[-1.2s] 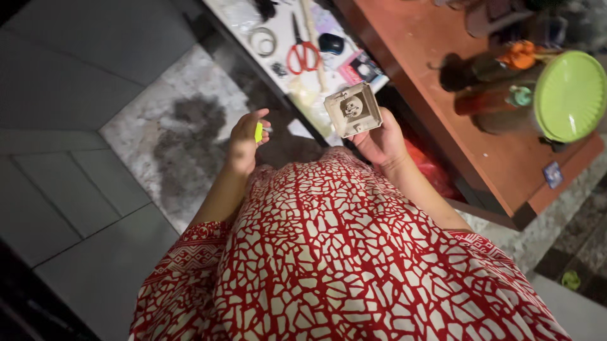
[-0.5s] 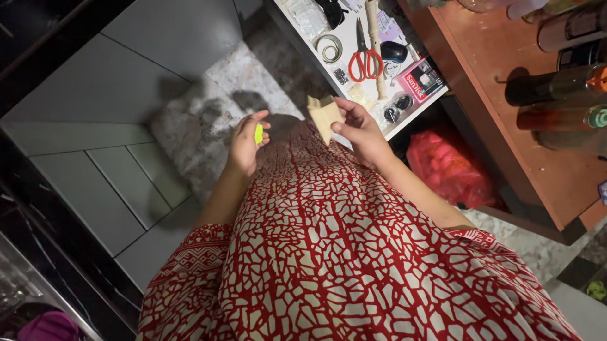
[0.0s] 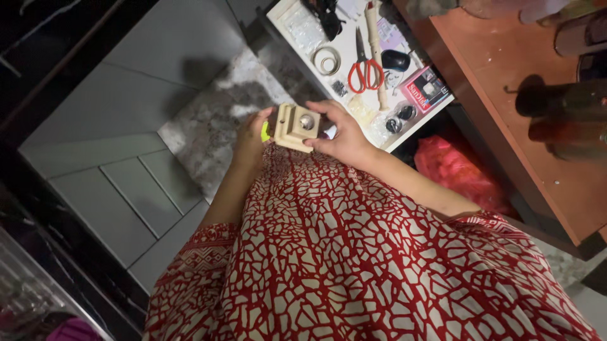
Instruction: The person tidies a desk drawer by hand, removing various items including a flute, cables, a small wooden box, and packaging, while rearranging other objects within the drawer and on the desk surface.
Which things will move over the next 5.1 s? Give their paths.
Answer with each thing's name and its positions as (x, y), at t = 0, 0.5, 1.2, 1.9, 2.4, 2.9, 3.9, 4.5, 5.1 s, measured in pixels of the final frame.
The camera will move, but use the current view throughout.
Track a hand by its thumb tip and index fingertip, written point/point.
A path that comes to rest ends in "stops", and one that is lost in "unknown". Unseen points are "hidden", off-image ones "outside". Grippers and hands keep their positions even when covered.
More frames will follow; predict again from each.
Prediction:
beige square socket box: (297, 128) (239, 43) outside outside outside outside (309, 52) (404, 208) (455, 232)
small neon yellow item: (266, 131) (240, 90) (187, 25) (191, 4) outside (196, 6) (261, 55) (335, 147) (385, 169)
left hand: (262, 114)/(273, 109) (236, 69)/(251, 69) (188, 2)/(204, 6) outside/(218, 6) (215, 5)/(217, 9) (218, 13)/(221, 17) (274, 41)/(280, 54) (350, 142)/(349, 148) (401, 163)/(396, 170)
right hand: (308, 144)/(309, 103) (275, 107)/(275, 61) (221, 49)/(228, 2) (270, 20)/(247, 12) (267, 21)/(241, 14) (267, 31)/(244, 23) (304, 94)/(303, 81) (362, 201)/(363, 186) (408, 225)/(405, 217)

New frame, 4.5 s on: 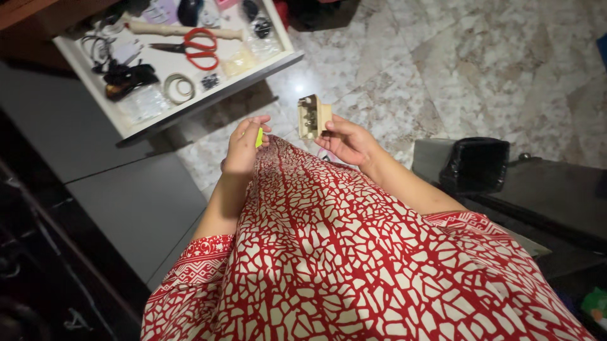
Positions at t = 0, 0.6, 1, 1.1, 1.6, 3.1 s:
beige square socket box: (314, 117) (409, 11) outside outside outside outside
small neon yellow item: (259, 137) (308, 74) (306, 8) outside outside (256, 89)
left hand: (256, 120)/(267, 119) (305, 53)/(316, 58) outside outside outside (234, 84)/(249, 72)
right hand: (328, 124)/(315, 114) (398, 54)/(386, 54) outside outside outside (277, 50)/(270, 47)

